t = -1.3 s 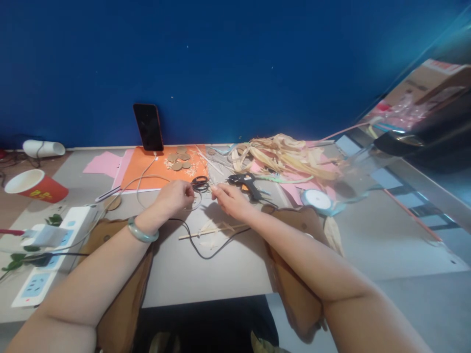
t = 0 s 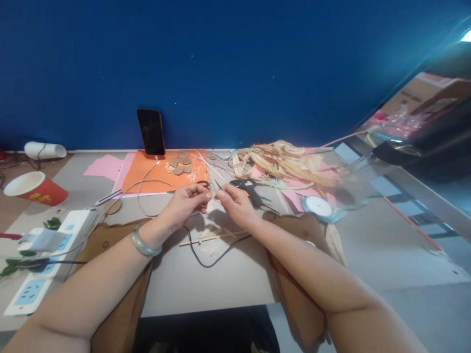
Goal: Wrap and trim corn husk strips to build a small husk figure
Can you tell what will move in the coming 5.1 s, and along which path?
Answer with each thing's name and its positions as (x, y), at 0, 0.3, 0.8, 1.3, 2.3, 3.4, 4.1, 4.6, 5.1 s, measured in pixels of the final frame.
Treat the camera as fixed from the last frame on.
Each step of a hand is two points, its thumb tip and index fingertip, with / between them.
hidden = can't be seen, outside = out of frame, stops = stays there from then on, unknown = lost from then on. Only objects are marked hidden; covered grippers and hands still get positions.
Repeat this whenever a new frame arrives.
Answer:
dark metal tweezers: (220, 187) (214, 191) (213, 193) (217, 190) (214, 192) (215, 192) (222, 192) (231, 188) (212, 193)
small corn husk piece: (212, 199) (212, 203) (213, 203) (211, 196) (207, 189) (209, 190) stops
left hand: (215, 194)/(208, 196) (216, 194)/(210, 197) (217, 195)/(209, 198) (212, 188)/(205, 191) (204, 182)/(199, 186) (205, 184)/(200, 187) (211, 191)/(203, 190) stops

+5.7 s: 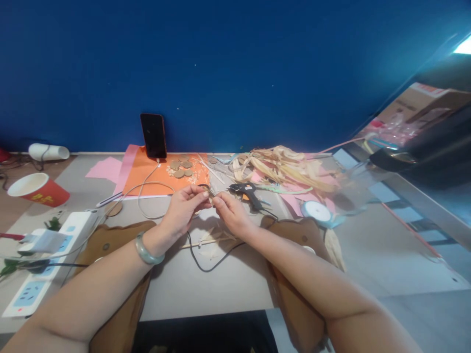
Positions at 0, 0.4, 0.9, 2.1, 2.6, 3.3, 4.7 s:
dark metal tweezers: (212, 196) (224, 191) (225, 193) (211, 196) (211, 197) (217, 193) (220, 190)
left hand: (211, 192)/(205, 193) (216, 199)/(208, 199) (212, 197)/(206, 191) (208, 191)/(202, 193) (208, 191)/(203, 195) (211, 192)/(209, 200) (215, 198)/(210, 205)
right hand: (214, 197)/(218, 210) (215, 196)/(219, 201) (214, 198)/(219, 202) (213, 198)/(215, 208) (214, 197)/(217, 209) (220, 191)/(221, 206) (224, 185)/(221, 202)

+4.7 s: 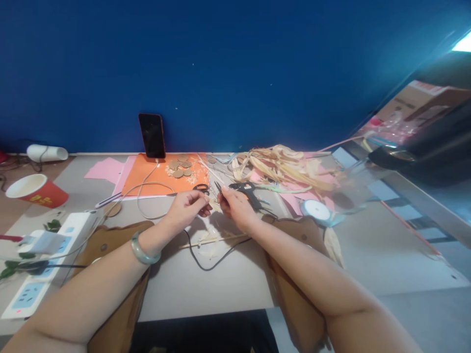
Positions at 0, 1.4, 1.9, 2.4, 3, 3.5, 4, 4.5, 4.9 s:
dark metal tweezers: (219, 189) (214, 195) (220, 186) (221, 186) (221, 195) (214, 193) (211, 195) (211, 195) (216, 192)
left hand: (214, 198)/(209, 205) (213, 198)/(210, 207) (196, 207)/(196, 211) (190, 201)/(189, 204) (211, 200)/(207, 203) (213, 197)/(207, 202) (214, 198)/(207, 201) (215, 198)/(208, 202) (212, 202)/(207, 203)
right hand: (223, 185)/(220, 202) (215, 193)/(222, 208) (223, 184)/(223, 200) (222, 185)/(222, 200) (209, 200)/(215, 201) (218, 191)/(217, 205) stops

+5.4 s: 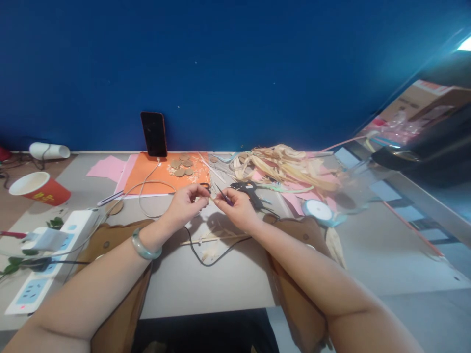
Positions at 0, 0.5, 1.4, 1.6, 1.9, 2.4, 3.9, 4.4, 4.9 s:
dark metal tweezers: (223, 194) (224, 191) (214, 194) (214, 193) (214, 194) (214, 194) (211, 199) stops
left hand: (210, 200)/(208, 197) (211, 191)/(207, 195) (210, 191)/(207, 193) (211, 192)/(208, 193) (211, 192)/(208, 193) (211, 191)/(209, 194) (219, 201)/(212, 210) (218, 199)/(212, 205) (217, 203)/(212, 209)

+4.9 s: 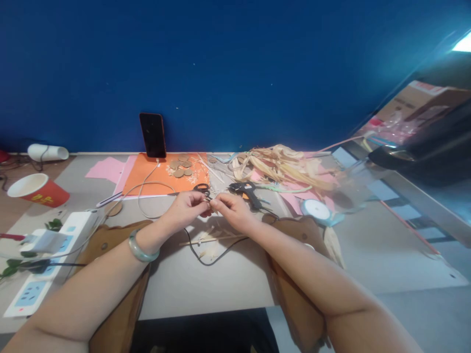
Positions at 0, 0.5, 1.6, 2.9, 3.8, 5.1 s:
dark metal tweezers: (210, 199) (212, 197) (219, 202) (222, 196) (212, 192) (211, 195)
small corn husk piece: (210, 206) (212, 205) (208, 209) (211, 204) (202, 190) (205, 193)
left hand: (216, 203)/(210, 210) (216, 205)/(211, 209) (210, 215)/(210, 215) (211, 211)/(209, 211) (207, 191)/(204, 195) (213, 195)/(208, 199)

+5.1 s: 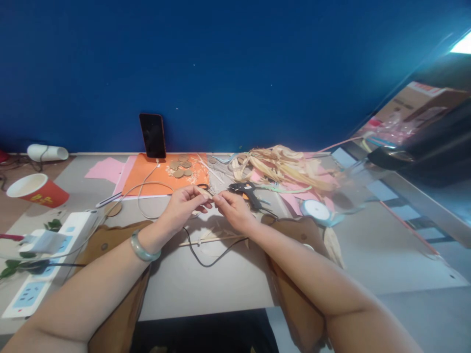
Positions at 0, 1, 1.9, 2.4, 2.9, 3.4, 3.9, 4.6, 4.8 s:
dark metal tweezers: (211, 195) (235, 183) (222, 193) (225, 190) (229, 188) (230, 187) (224, 192) (223, 190) (224, 188)
small corn husk piece: (205, 193) (213, 226) (211, 200) (210, 219) hidden hidden hidden hidden hidden
small corn husk piece: hidden hidden hidden hidden hidden hidden (205, 195) (213, 203) (213, 200)
left hand: (212, 195)/(208, 199) (213, 225)/(211, 228) (209, 199)/(206, 203) (207, 216)/(204, 221) (185, 197)/(185, 198) (186, 197)/(185, 197) (206, 195)/(201, 197) (216, 209)/(210, 205) (212, 202)/(205, 197)
right hand: (214, 195)/(220, 209) (238, 171)/(231, 187) (213, 198)/(218, 202) (217, 194)/(222, 199) (221, 190)/(225, 196) (221, 190)/(226, 195) (213, 197)/(215, 197) (215, 195)/(219, 200) (217, 195)/(221, 199)

